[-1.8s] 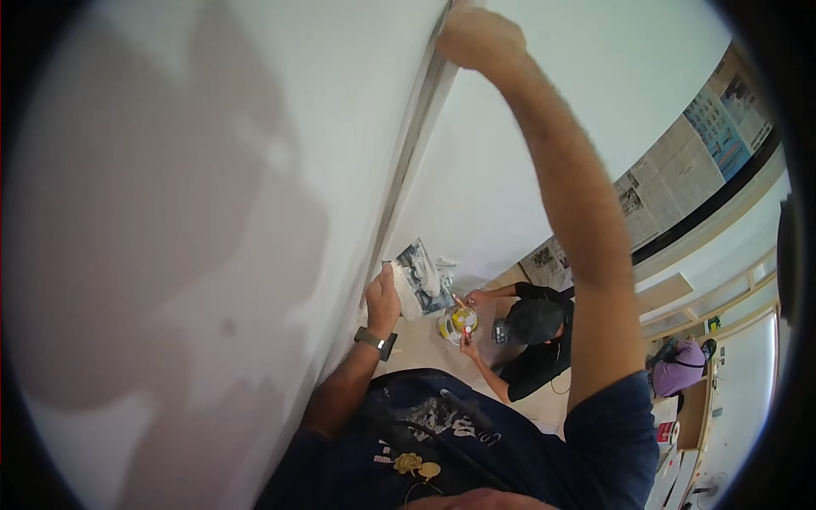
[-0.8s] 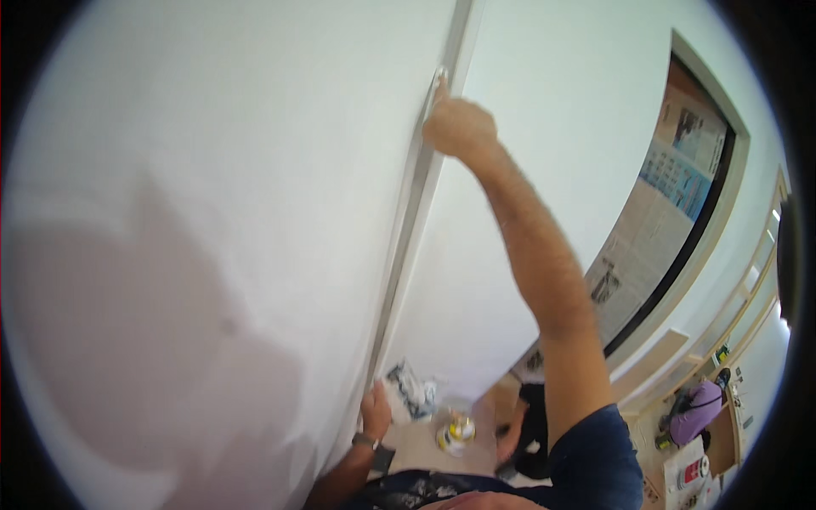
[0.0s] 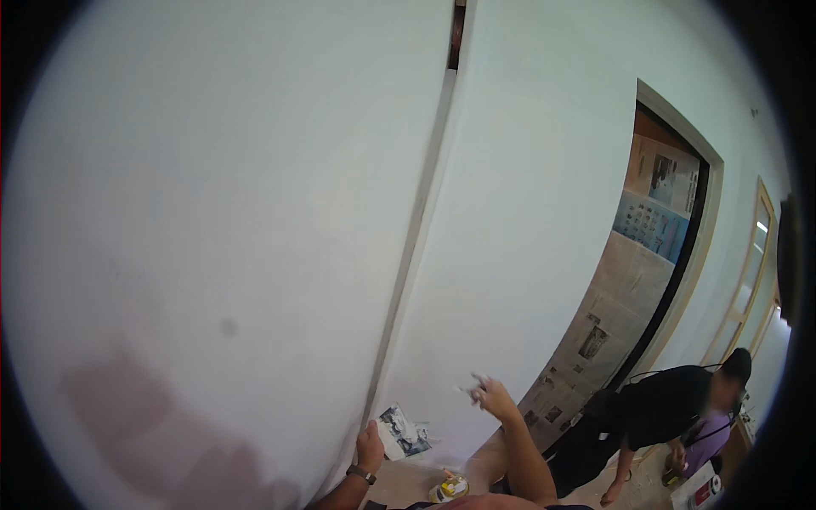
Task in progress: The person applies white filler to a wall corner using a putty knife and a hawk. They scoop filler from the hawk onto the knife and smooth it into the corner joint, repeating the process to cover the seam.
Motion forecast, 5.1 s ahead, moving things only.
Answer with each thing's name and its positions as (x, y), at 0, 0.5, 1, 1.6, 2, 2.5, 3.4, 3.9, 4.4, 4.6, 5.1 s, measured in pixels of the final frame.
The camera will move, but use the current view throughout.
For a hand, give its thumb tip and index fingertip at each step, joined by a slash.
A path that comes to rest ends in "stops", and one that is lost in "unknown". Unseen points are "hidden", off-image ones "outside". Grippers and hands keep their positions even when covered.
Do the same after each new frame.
wide metal scraper hawk with white filler: (402, 433) (400, 435) (385, 439) (386, 441) (381, 441) (384, 439) (404, 437) (422, 441) outside (485, 509) (488, 506)
small putty knife: (464, 390) hidden hidden hidden hidden hidden (419, 406) (453, 322) outside hidden hidden
left hand: (372, 422)/(385, 431) (366, 424)/(378, 432) (351, 436)/(365, 439) (358, 440)/(370, 443) (352, 443)/(364, 443) (356, 440)/(367, 440) (378, 438)/(385, 443) (401, 452)/(390, 461) outside outside outside
right hand: (477, 391)/(475, 375) (451, 496)/(451, 496) (427, 483)/(428, 481) (408, 475)/(411, 474) (401, 467)/(405, 468) (397, 461)/(401, 463) (421, 393)/(417, 396) (448, 318)/(439, 311) outside unknown

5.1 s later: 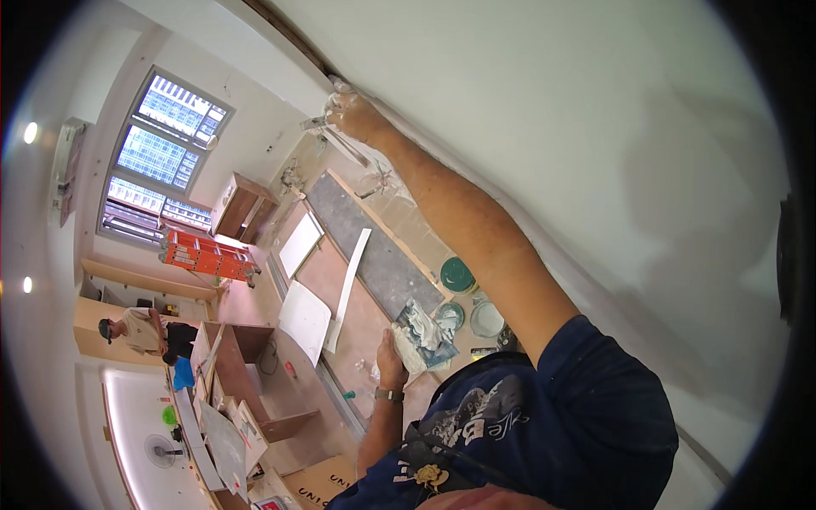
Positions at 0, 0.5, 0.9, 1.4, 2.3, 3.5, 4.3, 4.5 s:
wide metal scraper hawk with white filler: (422, 338) (423, 343) (425, 338) (423, 337) (428, 328) (464, 321) (492, 337) (502, 341)
small putty knife: (314, 122) (309, 120) (313, 113) (306, 123) (327, 135) (559, 384) (518, 421) hidden
left hand: (386, 332)/(405, 326) (389, 338)/(407, 333) (393, 333)/(410, 328) (390, 333)/(408, 327) (392, 323)/(412, 316) (440, 298)/(456, 309) (496, 309)/(499, 322) (503, 312)/(504, 326)
right hand: (327, 121)/(324, 115) (322, 116)/(319, 109) (324, 111)/(323, 107) (320, 112)/(320, 108) (342, 130)/(342, 125) (565, 384)/(564, 385) (529, 410)/(529, 408) (522, 408)/(523, 408)

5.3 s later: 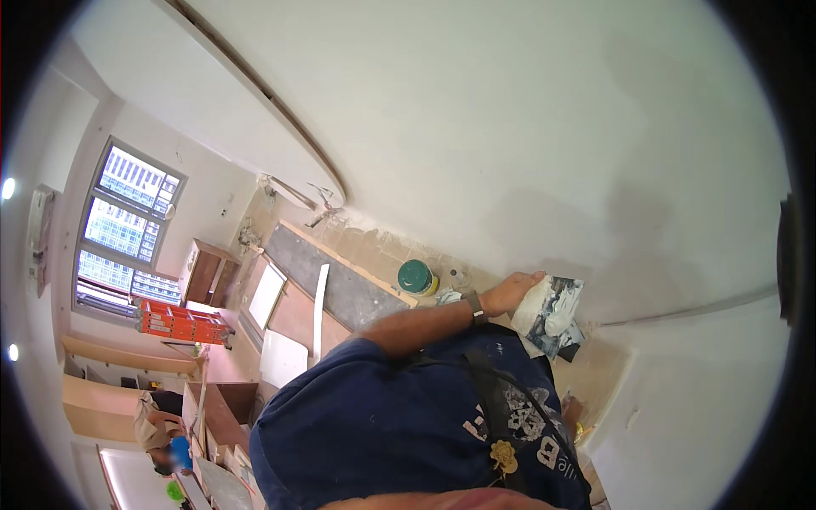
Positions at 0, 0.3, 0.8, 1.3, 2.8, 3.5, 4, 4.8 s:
small putty knife: hidden hidden (529, 424) (507, 436) hidden (567, 366) (554, 346) (589, 346)
left hand: (541, 273)/(548, 295) (533, 285)/(540, 273) (554, 271)/(560, 292) (570, 274)/(569, 296) (567, 286)/(570, 307) (565, 275)/(567, 296) (567, 270)/(566, 291) (567, 271)/(561, 287)
right hand: (566, 397)/(568, 394) (556, 399)/(561, 391) (527, 421)/(525, 422) (514, 433)/(512, 432) (564, 329)/(568, 317) (578, 360)/(587, 354) (560, 341)/(575, 330) (589, 352)/(608, 342)

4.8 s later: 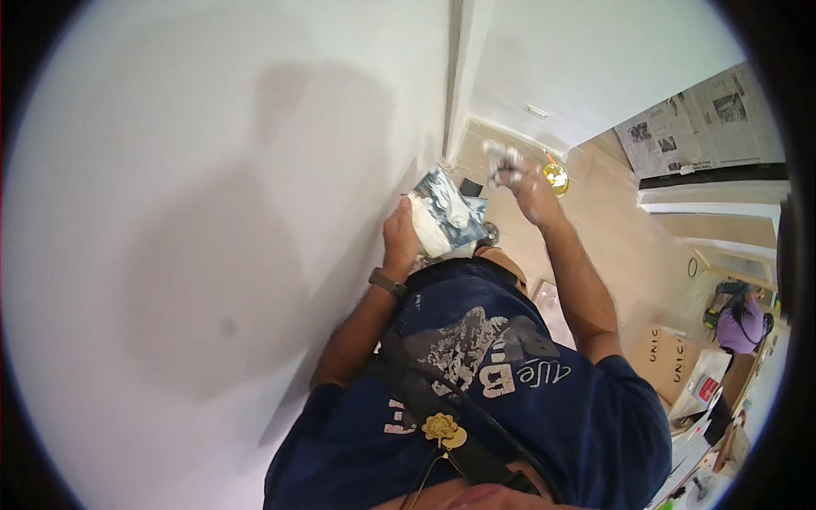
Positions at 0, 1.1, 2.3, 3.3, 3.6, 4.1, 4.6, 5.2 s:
left hand: (406, 200)/(423, 206) (415, 200)/(429, 213) (412, 208)/(426, 220) (413, 205)/(429, 214) (415, 205)/(431, 213) (407, 214)/(419, 229) (410, 212)/(422, 226) (409, 213)/(418, 231)
right hand: (502, 175)/(491, 152) outside (470, 40)/(475, 16) outside outside (472, 52)/(477, 31) (466, 65)/(469, 43) outside

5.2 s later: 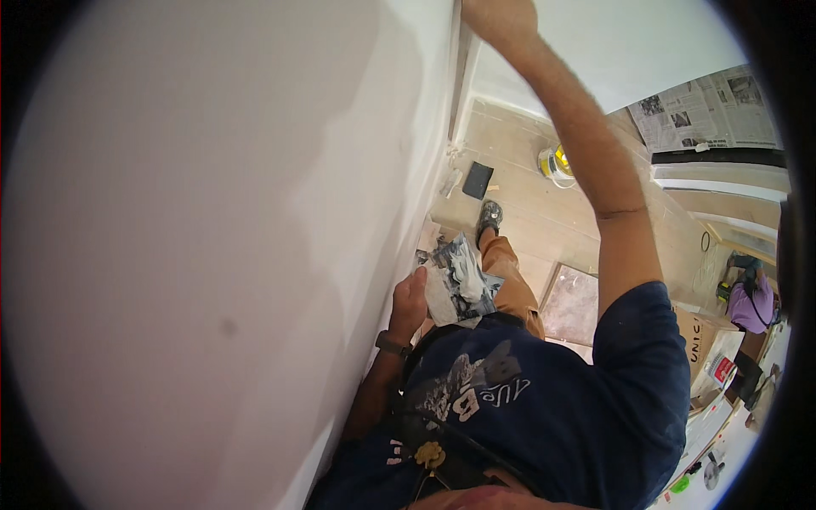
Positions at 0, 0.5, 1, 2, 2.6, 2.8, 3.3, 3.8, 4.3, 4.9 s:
left hand: (420, 270)/(431, 285) (421, 276)/(426, 295) (421, 274)/(429, 291) (422, 266)/(433, 278) (424, 265)/(437, 278) (424, 265)/(438, 277) (423, 267)/(437, 278) (424, 264)/(441, 266) stops
right hand: outside (465, 87)/(467, 64) (469, 87)/(473, 59) outside unknown

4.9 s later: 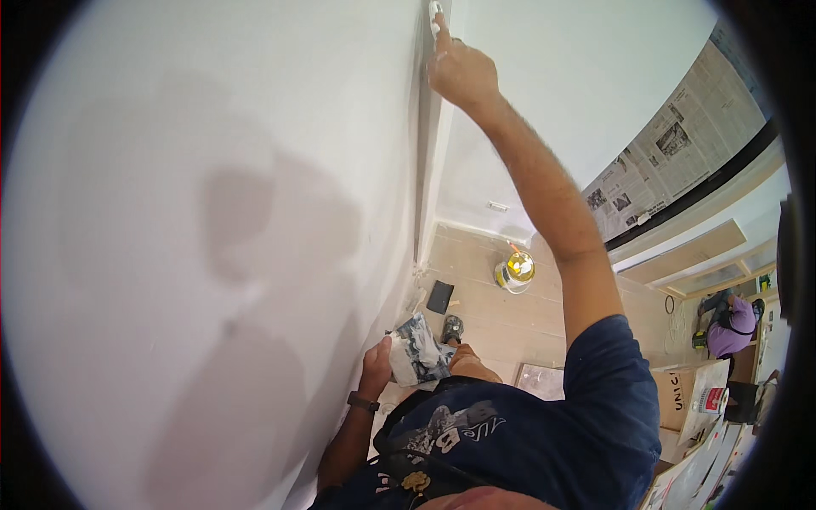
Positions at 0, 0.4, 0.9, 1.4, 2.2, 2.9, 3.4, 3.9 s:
small putty knife: hidden hidden (430, 223) (466, 346) (453, 341) hidden hidden hidden
right hand: (436, 59)/(446, 25) (432, 78)/(431, 48) (438, 236)/(435, 224) (471, 340)/(466, 335) (455, 340)/(437, 337) (429, 333)/(413, 333) (431, 351)/(417, 335) (423, 348)/(413, 336)

